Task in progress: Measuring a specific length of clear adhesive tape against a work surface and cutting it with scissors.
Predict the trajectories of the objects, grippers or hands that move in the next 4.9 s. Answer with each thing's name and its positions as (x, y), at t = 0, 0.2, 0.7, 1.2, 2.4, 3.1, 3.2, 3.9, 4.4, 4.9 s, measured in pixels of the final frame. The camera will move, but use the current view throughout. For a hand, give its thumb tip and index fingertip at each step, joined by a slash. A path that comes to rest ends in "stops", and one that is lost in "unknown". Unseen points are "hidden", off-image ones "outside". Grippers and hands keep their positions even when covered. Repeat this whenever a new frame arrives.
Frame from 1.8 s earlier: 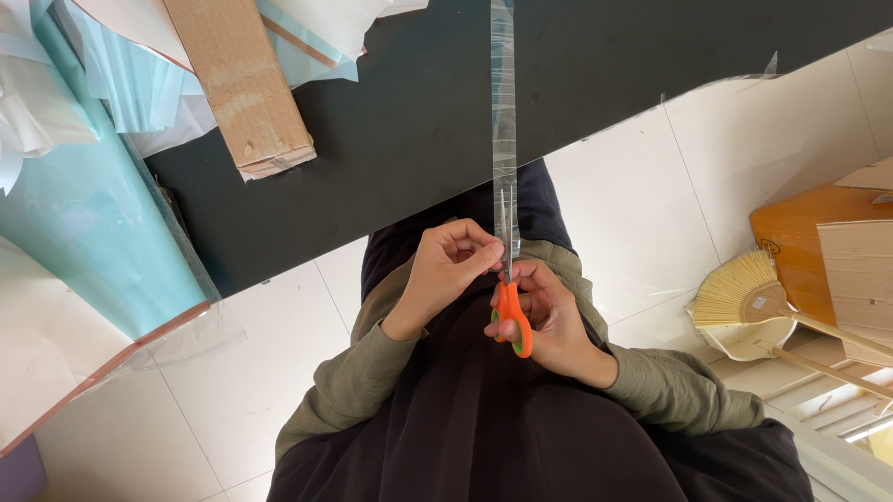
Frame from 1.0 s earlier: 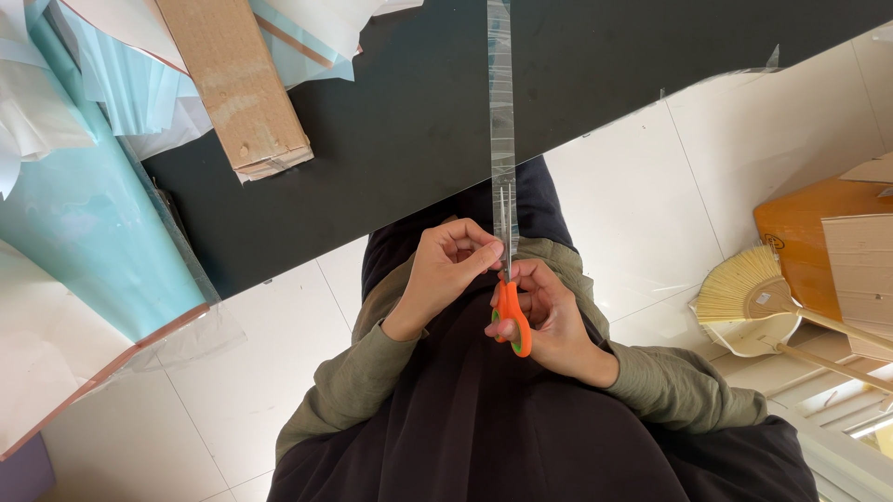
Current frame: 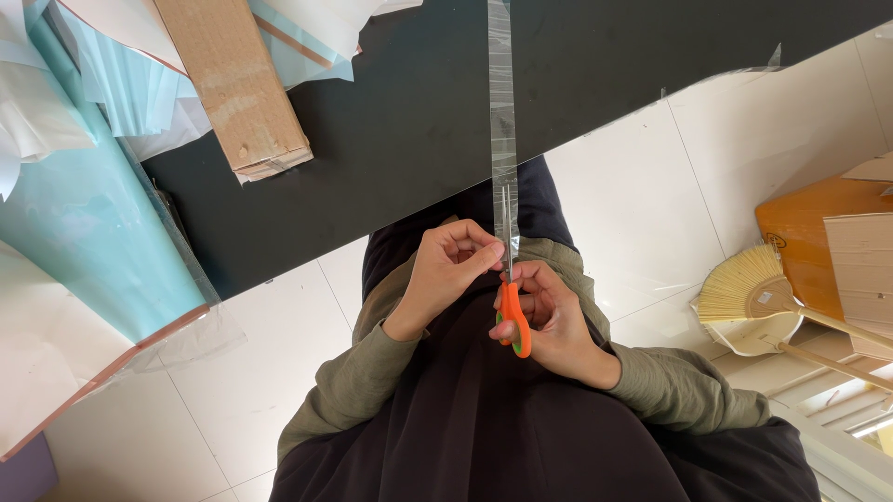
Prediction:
orange-handled scissors: (509, 287) (509, 286) (509, 286) (513, 286) (509, 289) (509, 277) (509, 275) (512, 270) stops
right hand: (495, 331)/(504, 281) (494, 332)/(504, 282) (501, 329)/(504, 280) (510, 328)/(507, 280) (510, 332)/(501, 282) (509, 316)/(500, 271) (509, 315)/(500, 269) (509, 308)/(503, 264) stops

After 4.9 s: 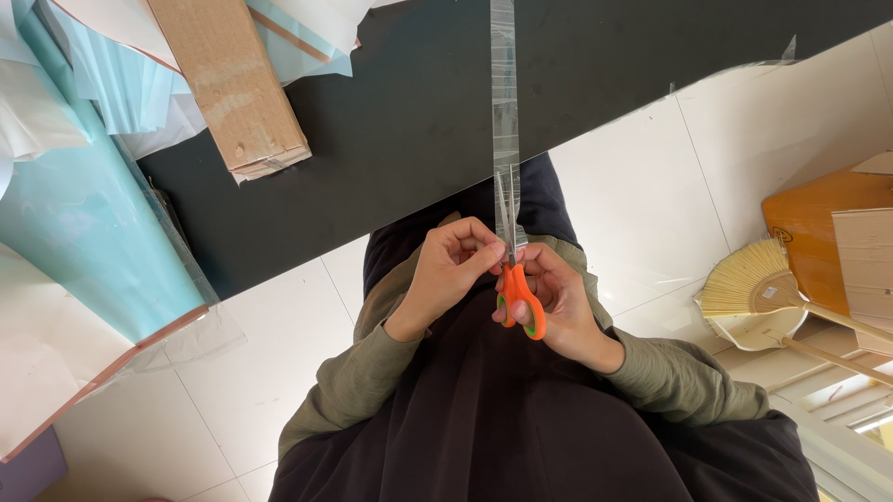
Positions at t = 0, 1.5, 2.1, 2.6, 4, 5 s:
orange-handled scissors: (513, 269) (510, 291) (509, 287) (510, 286) (512, 283) (510, 277)
right hand: (510, 309)/(505, 264) (510, 335)/(499, 284) (511, 329)/(501, 279) (509, 327)/(501, 279) (512, 324)/(503, 277) (506, 316)/(502, 271)

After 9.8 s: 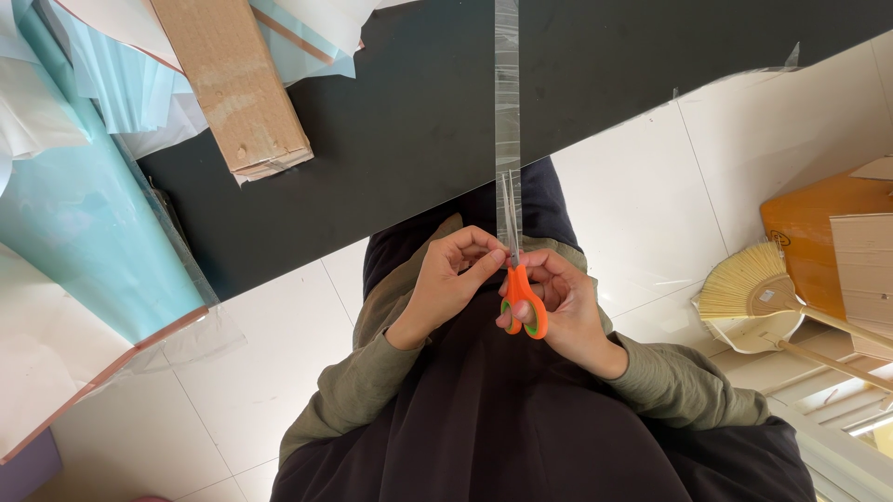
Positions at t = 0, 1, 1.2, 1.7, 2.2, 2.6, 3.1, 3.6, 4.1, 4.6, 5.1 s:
orange-handled scissors: (518, 271) (520, 265) (520, 266) (522, 262) (522, 260) (524, 256) (524, 253) stops
right hand: (512, 309)/(511, 266) (513, 303)/(513, 261) (512, 303)/(513, 260) (518, 298)/(515, 260) (515, 298)/(515, 259) (518, 294)/(517, 255) (519, 289)/(518, 250) (517, 291)/(517, 251) (519, 287)/(518, 249) stops

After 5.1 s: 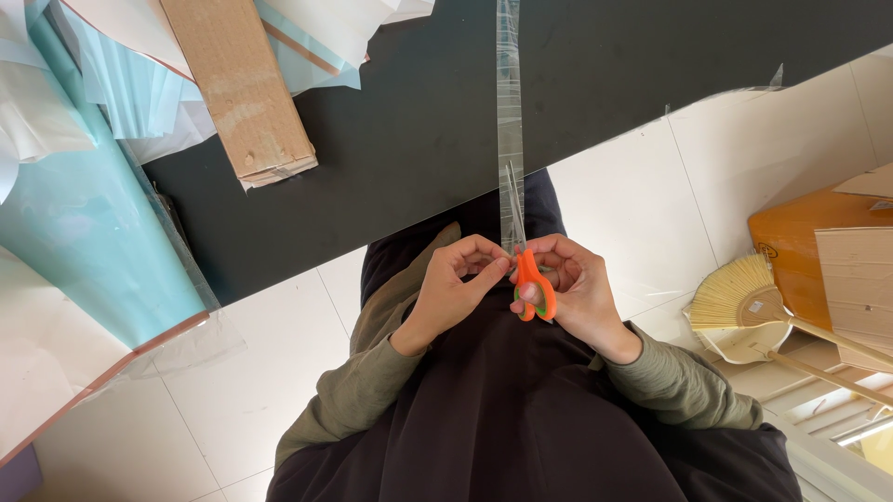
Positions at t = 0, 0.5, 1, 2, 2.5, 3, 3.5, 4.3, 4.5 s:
orange-handled scissors: (525, 257) (525, 254) (526, 250) (527, 240) (525, 233) (524, 227) (524, 220) (524, 208) (525, 204)
long strip of clear tape: (509, 128) (510, 128) (511, 126) (509, 111) stops
right hand: (516, 290)/(518, 254) (517, 287)/(519, 252) (516, 284)/(518, 248) (513, 270)/(518, 240) (511, 263)/(517, 234) (509, 257)/(515, 229) (509, 249)/(516, 221) (513, 231)/(518, 210) (512, 228)/(518, 207)

